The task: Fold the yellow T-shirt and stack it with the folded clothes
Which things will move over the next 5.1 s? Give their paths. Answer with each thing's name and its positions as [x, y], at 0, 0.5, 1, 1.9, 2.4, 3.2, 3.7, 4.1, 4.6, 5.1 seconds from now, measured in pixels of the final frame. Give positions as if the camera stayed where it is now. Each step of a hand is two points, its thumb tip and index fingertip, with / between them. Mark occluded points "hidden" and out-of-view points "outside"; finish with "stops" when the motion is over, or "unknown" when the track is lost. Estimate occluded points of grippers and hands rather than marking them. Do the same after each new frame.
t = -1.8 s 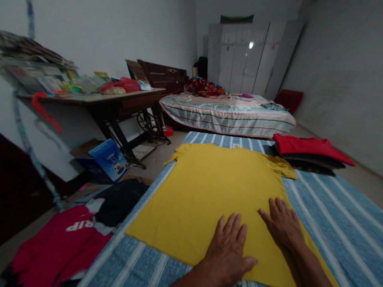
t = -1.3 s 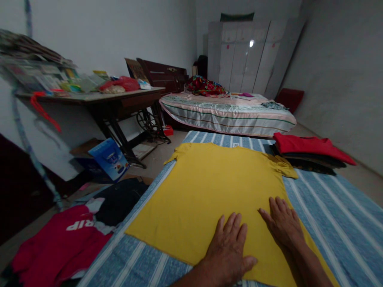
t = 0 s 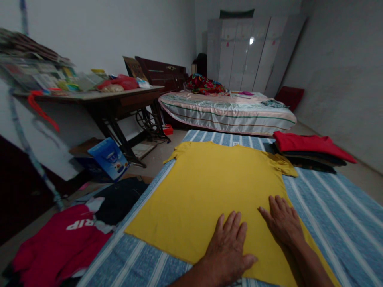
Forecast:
left hand: [258, 261]/[247, 225] [257, 263]/[247, 225] [258, 261]/[247, 225] [226, 206]/[217, 190] [226, 208]/[217, 191] [220, 196]/[212, 183] [211, 186]/[202, 176] [212, 179]/[202, 169] stops
right hand: [263, 211]/[271, 198] [263, 211]/[271, 198] [263, 211]/[271, 198] [263, 213]/[268, 201] [252, 201]/[261, 188] unknown

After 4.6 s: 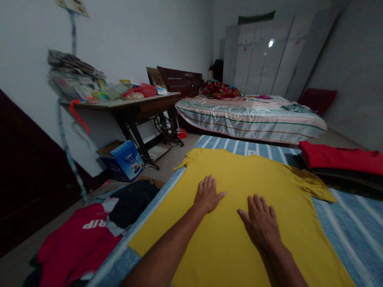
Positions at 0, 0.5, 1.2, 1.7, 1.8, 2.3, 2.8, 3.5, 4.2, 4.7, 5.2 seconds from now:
yellow T-shirt: [239, 212] [239, 212] [239, 212] [239, 212] [239, 212] [239, 212] [239, 212] [243, 221] [243, 221] [243, 221] [240, 222]
left hand: [224, 192]/[214, 180] [224, 193]/[214, 180] [195, 226]/[191, 208] [175, 285]/[180, 258] outside/[181, 271] outside/[183, 283] [175, 282]/[182, 282] [175, 279]/[181, 281] [172, 286]/[182, 278] [168, 282]/[182, 277] [174, 276]/[176, 283]

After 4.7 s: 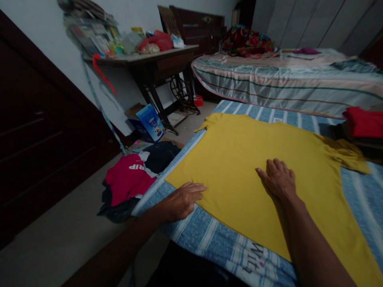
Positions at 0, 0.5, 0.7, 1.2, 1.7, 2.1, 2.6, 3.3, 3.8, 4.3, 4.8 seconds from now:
yellow T-shirt: [259, 171] [255, 172] [254, 172] [253, 172] [253, 171] [253, 171] stops
left hand: [193, 202]/[203, 201] [197, 199]/[199, 204] [198, 198]/[199, 203] [199, 196]/[202, 200] [199, 195]/[204, 197] [198, 195]/[201, 201] stops

